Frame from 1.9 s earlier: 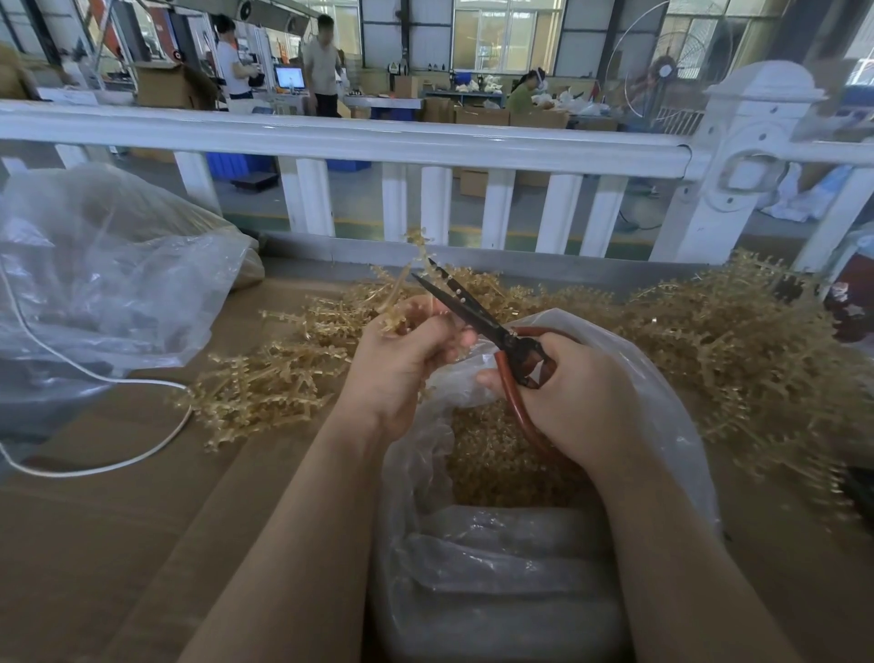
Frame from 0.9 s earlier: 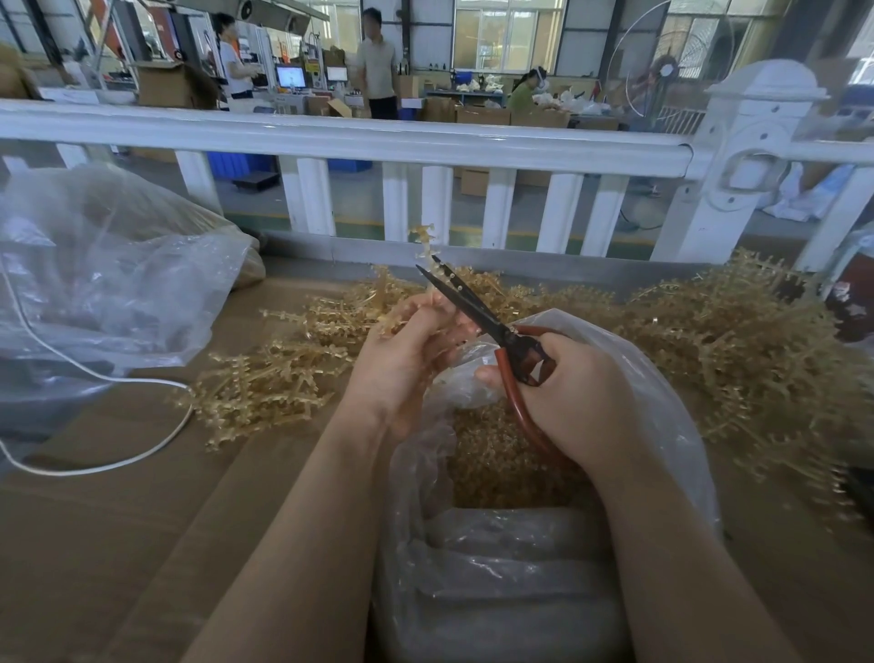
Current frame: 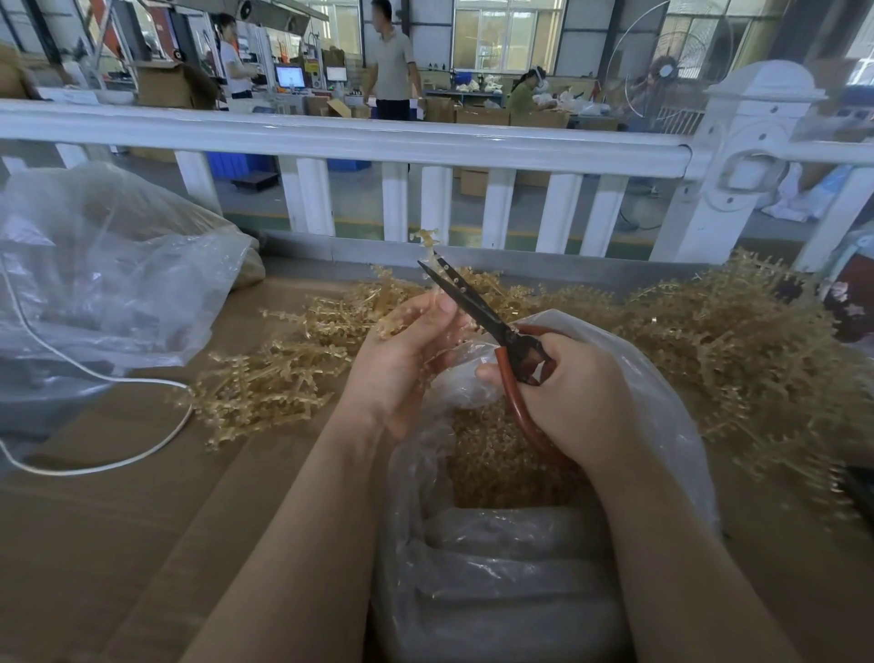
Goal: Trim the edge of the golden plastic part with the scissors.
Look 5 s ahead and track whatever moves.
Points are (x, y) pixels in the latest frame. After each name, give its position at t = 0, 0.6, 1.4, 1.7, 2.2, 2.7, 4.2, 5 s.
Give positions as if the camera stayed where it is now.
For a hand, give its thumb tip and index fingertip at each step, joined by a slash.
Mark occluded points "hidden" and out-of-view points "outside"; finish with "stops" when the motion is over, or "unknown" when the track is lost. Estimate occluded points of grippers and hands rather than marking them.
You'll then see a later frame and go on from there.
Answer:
red-handled scissors: (512, 342) (539, 309) (551, 304) (532, 317) (510, 344) (509, 345) (509, 347) (527, 334)
golden plastic sprig: (434, 287) (469, 310) (495, 380) (473, 363) (441, 345) (441, 345) (446, 355) (445, 338)
left hand: (459, 305)/(456, 307) (494, 332)/(496, 328) (492, 356)/(493, 349) (481, 339)/(485, 344) (446, 317)/(462, 319) (451, 319)/(465, 322) (453, 316)/(462, 327) (437, 303)/(456, 317)
right hand: (482, 365)/(501, 349) (496, 336)/(502, 341) (509, 339)/(511, 343) (496, 342)/(511, 350) (477, 374)/(504, 340) (474, 374)/(503, 354) (479, 373)/(500, 355) (491, 353)/(509, 362)

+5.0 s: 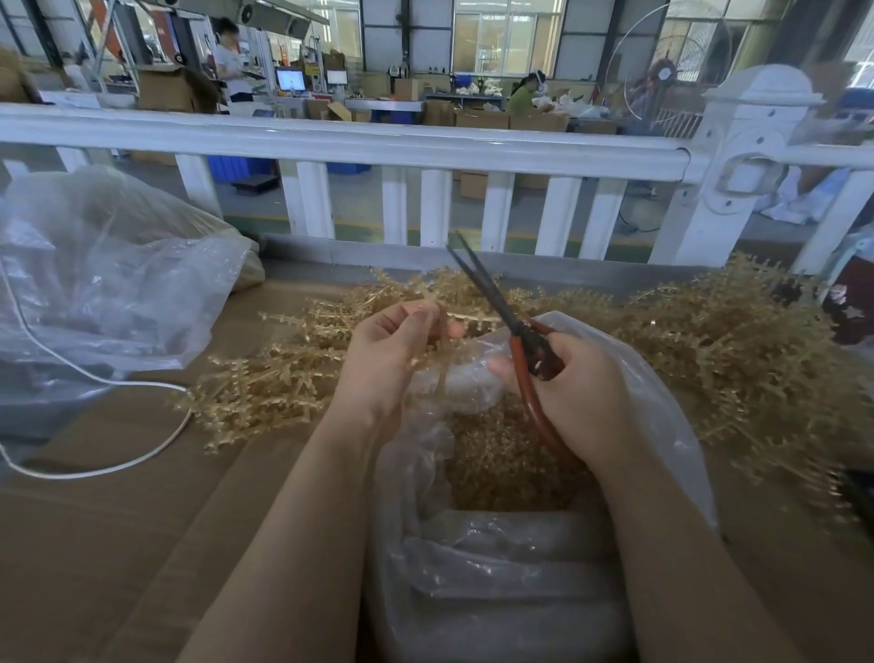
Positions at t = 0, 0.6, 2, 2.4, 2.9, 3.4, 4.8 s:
red-handled scissors: (526, 338) (527, 325) (510, 347) stops
golden plastic sprig: (444, 342) (469, 379) (445, 366) (445, 367) (444, 367) (453, 373) (449, 377)
left hand: (436, 307)/(454, 321) (483, 335)/(479, 332) (442, 328)/(453, 311) (444, 330)/(450, 312) (452, 325)/(452, 320) (438, 332)/(450, 321) (437, 319)/(447, 326)
right hand: (489, 357)/(508, 366) (495, 354)/(501, 359) (473, 377)/(504, 345) (474, 381)/(510, 357) (482, 378)/(512, 362) (484, 375)/(509, 355) (479, 379)/(508, 366)

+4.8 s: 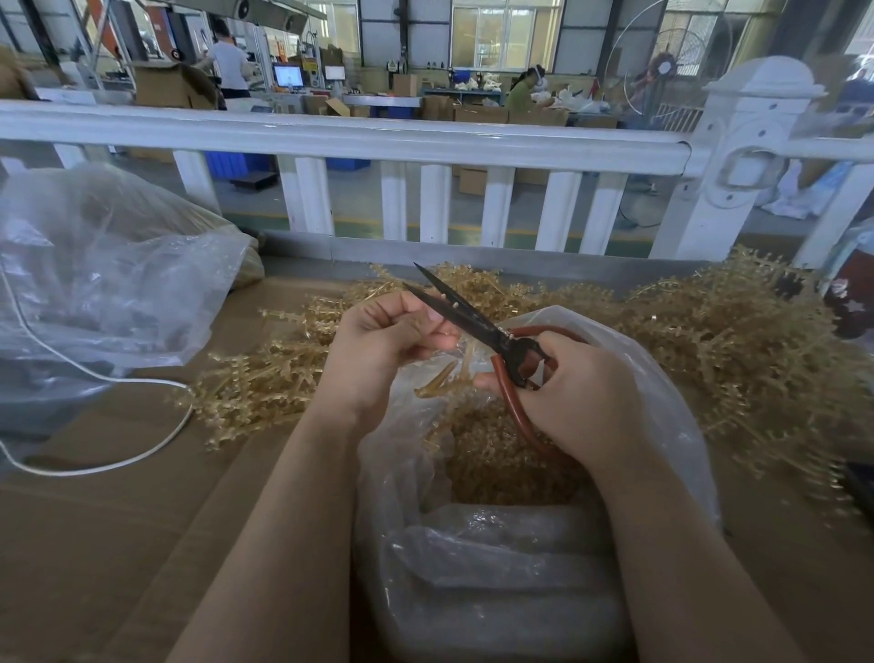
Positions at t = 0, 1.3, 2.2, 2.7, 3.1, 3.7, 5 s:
red-handled scissors: (507, 347) (509, 346) (527, 327) (533, 317) (617, 288) (584, 294) (551, 304)
golden plastic sprig: (449, 372) (461, 376) (446, 358) (471, 366) (522, 315) (502, 316) (480, 313)
left hand: (436, 314)/(447, 321) (440, 324)/(455, 316) (429, 311)/(438, 304) (462, 314)/(468, 304) (467, 301)/(485, 312) (497, 344)/(490, 350) (498, 332)/(510, 346)
right hand: (479, 373)/(508, 361) (489, 361)/(504, 343) (486, 354)/(511, 360) (492, 350)/(498, 357) (557, 305)/(555, 331) (532, 318)/(523, 327) (505, 334)/(506, 330)

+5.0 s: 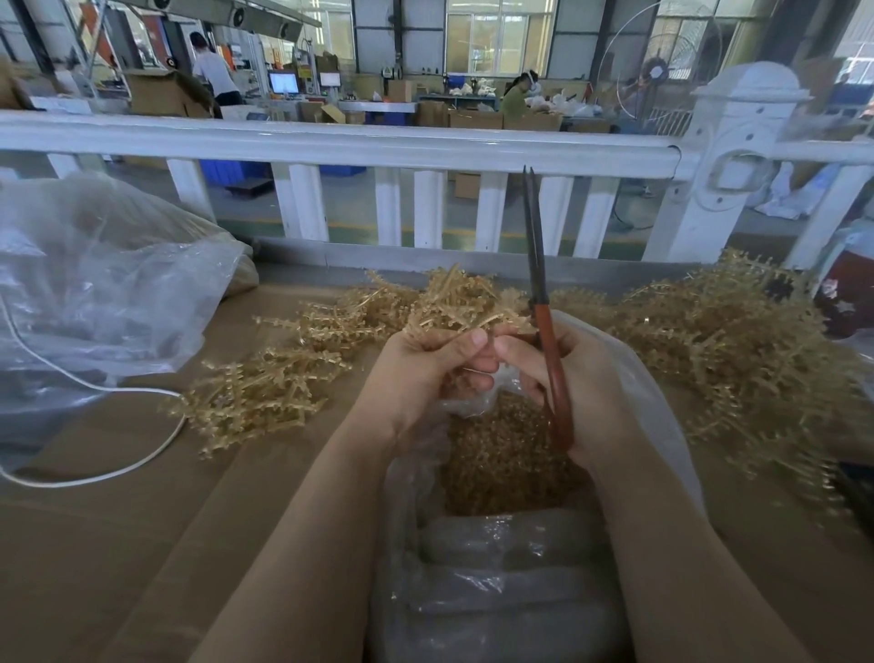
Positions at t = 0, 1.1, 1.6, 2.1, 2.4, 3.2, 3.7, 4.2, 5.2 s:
red-handled scissors: (541, 309) (504, 347) stops
golden plastic sprig: (470, 319) (406, 288) (399, 288) (403, 283) (400, 282) (406, 289) (407, 289) (407, 294) (409, 295)
left hand: (488, 338)/(500, 351) (448, 320)/(443, 322) (444, 325)/(440, 325) (445, 322)/(437, 317) (448, 323)/(441, 318) (445, 325)/(454, 322) (446, 325)/(446, 326) (439, 335)/(441, 331) (447, 331)/(442, 330)
right hand: (495, 340)/(497, 335) (465, 377)/(494, 356) (464, 383)/(497, 357) (470, 377)/(497, 353) (471, 377)/(497, 355) (473, 374)/(503, 351) (488, 362)/(509, 364) (481, 366)/(500, 351) (483, 367)/(494, 359)

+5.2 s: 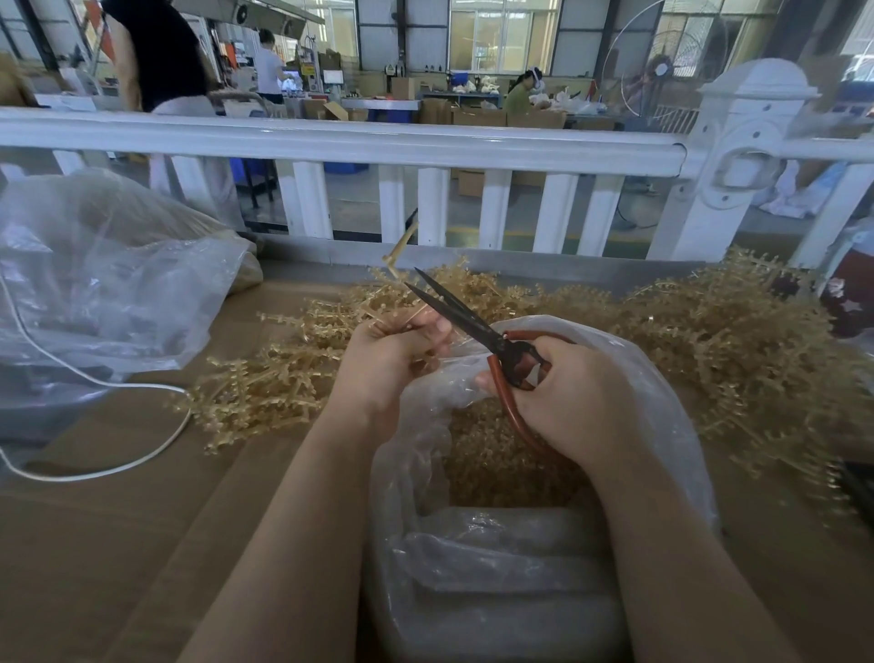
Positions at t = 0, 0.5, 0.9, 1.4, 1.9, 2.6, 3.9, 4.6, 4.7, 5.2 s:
red-handled scissors: (505, 350) (513, 332) (513, 322) (503, 344) (503, 346) (504, 346) (520, 318) (523, 316) (524, 323) (501, 344)
golden plastic sprig: (414, 293) (449, 315) (452, 312) (425, 298) (424, 296) (425, 295) (456, 313) (435, 304) (424, 299) (431, 310)
left hand: (452, 329)/(447, 327) (484, 356)/(486, 347) (488, 355)/(488, 346) (449, 322)/(456, 331) (450, 327)/(464, 336) (458, 319)/(471, 321) (472, 342)/(469, 345) (451, 314)/(448, 314) (445, 309)/(440, 307) (448, 326)/(459, 329)
right hand: (489, 365)/(499, 357) (485, 354)/(498, 364) (487, 354)/(491, 347) (467, 372)/(498, 335) (469, 375)/(509, 340) (476, 367)/(504, 342) (487, 345)/(499, 354) (488, 340)/(502, 334) (482, 347)/(502, 337) (465, 370)/(495, 336)

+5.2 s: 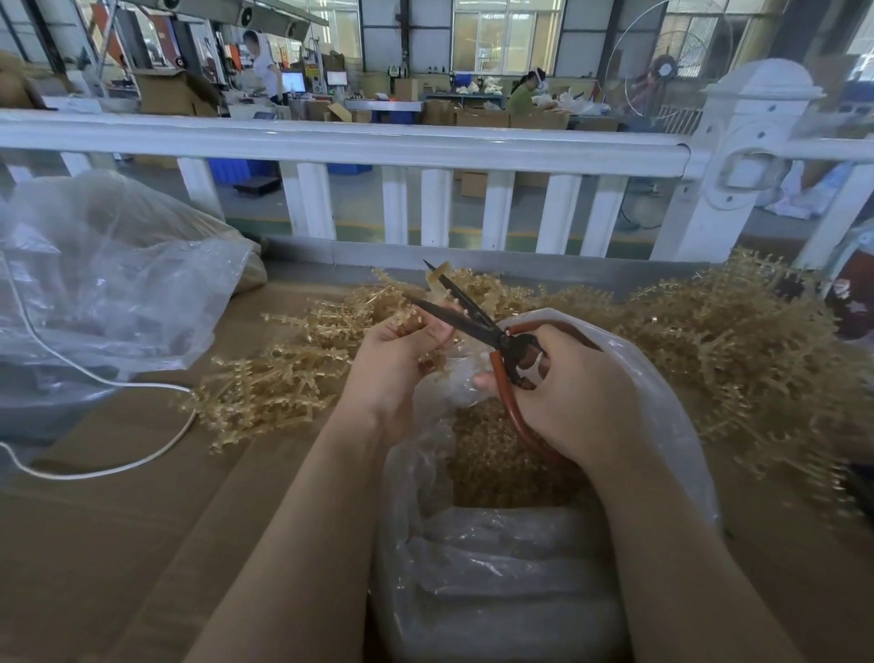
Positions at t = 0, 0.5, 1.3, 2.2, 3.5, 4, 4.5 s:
red-handled scissors: (505, 344) (506, 344) (505, 343) (507, 344) (511, 325) (566, 297) (543, 307)
golden plastic sprig: (436, 310) (438, 311) (437, 313) (439, 326) (442, 306) (494, 295) (467, 295)
left hand: (452, 326)/(463, 329) (454, 324)/(455, 328) (447, 316)/(452, 323) (455, 327)/(463, 328) (452, 316)/(457, 319) (487, 346)/(488, 340) (476, 336)/(472, 332)
right hand: (469, 370)/(499, 336) (474, 368)/(500, 341) (474, 370)/(500, 347) (477, 367)/(502, 342) (479, 355)/(494, 360) (523, 320)/(531, 346) (504, 330)/(512, 338)

